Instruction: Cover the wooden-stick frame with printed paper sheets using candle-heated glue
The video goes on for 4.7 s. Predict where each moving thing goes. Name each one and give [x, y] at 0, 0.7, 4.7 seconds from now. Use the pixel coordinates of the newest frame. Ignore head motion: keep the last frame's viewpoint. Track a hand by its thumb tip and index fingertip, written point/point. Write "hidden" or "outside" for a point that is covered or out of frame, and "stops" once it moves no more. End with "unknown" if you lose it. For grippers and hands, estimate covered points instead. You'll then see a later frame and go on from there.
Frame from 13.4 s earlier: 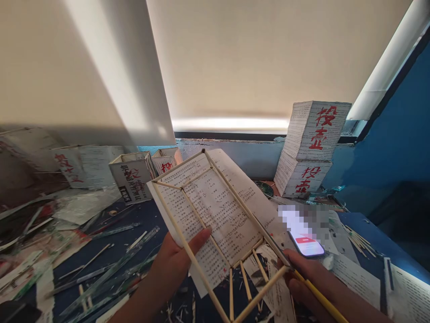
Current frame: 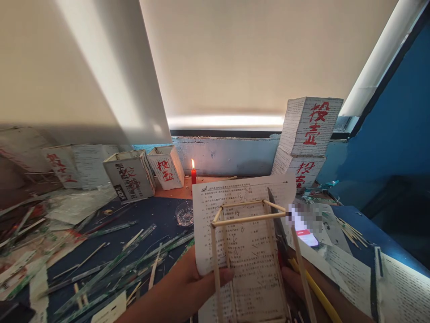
wooden-stick frame with printed paper: [247, 256] [251, 262] [220, 203]
scissors with red and yellow handles: [293, 260] hidden [298, 243]
left hand: [233, 271]/[245, 246] [236, 280]/[249, 250] [195, 228]/[197, 211]

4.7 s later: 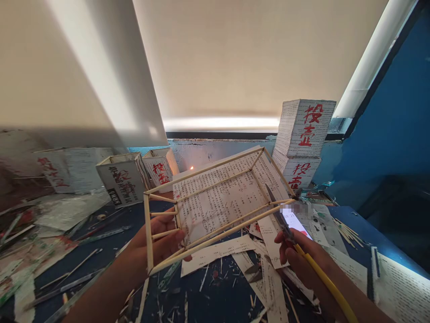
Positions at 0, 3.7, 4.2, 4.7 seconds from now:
scissors with red and yellow handles: [294, 245] hidden hidden [303, 250]

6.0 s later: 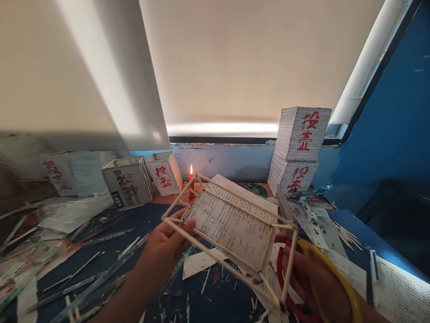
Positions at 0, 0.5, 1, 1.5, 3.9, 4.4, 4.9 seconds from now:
wooden-stick frame with printed paper: [230, 229] [237, 239] [197, 214] [209, 223] [246, 263] [250, 270] [240, 264]
scissors with red and yellow handles: [299, 254] [290, 253] [283, 252] [280, 251] hidden [282, 261] [288, 270]
left hand: [200, 222]/[196, 210] [221, 239]/[223, 228] [197, 216]/[195, 210] [202, 222]/[203, 214] [234, 270]/[245, 262] [235, 278]/[247, 267] [220, 263]/[233, 251]

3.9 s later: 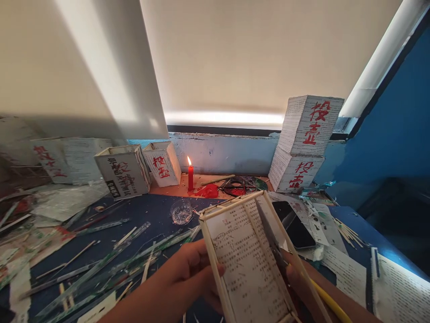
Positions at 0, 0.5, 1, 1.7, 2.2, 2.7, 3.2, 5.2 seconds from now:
wooden-stick frame with printed paper: [247, 260] [251, 267] [241, 260] [234, 251] [234, 243] [235, 244] [235, 245] [209, 209]
scissors with red and yellow handles: hidden [285, 258] [290, 266] [297, 293] stops
left hand: [234, 268]/[246, 259] [235, 276]/[248, 264] [219, 259]/[233, 247] [217, 245]/[226, 234] [216, 243]/[224, 235] [217, 244]/[224, 237] [217, 244]/[224, 235] [198, 224]/[201, 216]

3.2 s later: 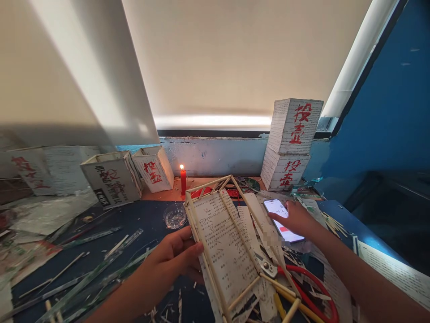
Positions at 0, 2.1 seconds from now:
wooden-stick frame with printed paper: [226, 244] [200, 211]
left hand: [208, 244]/[216, 235] [189, 226]/[192, 218]

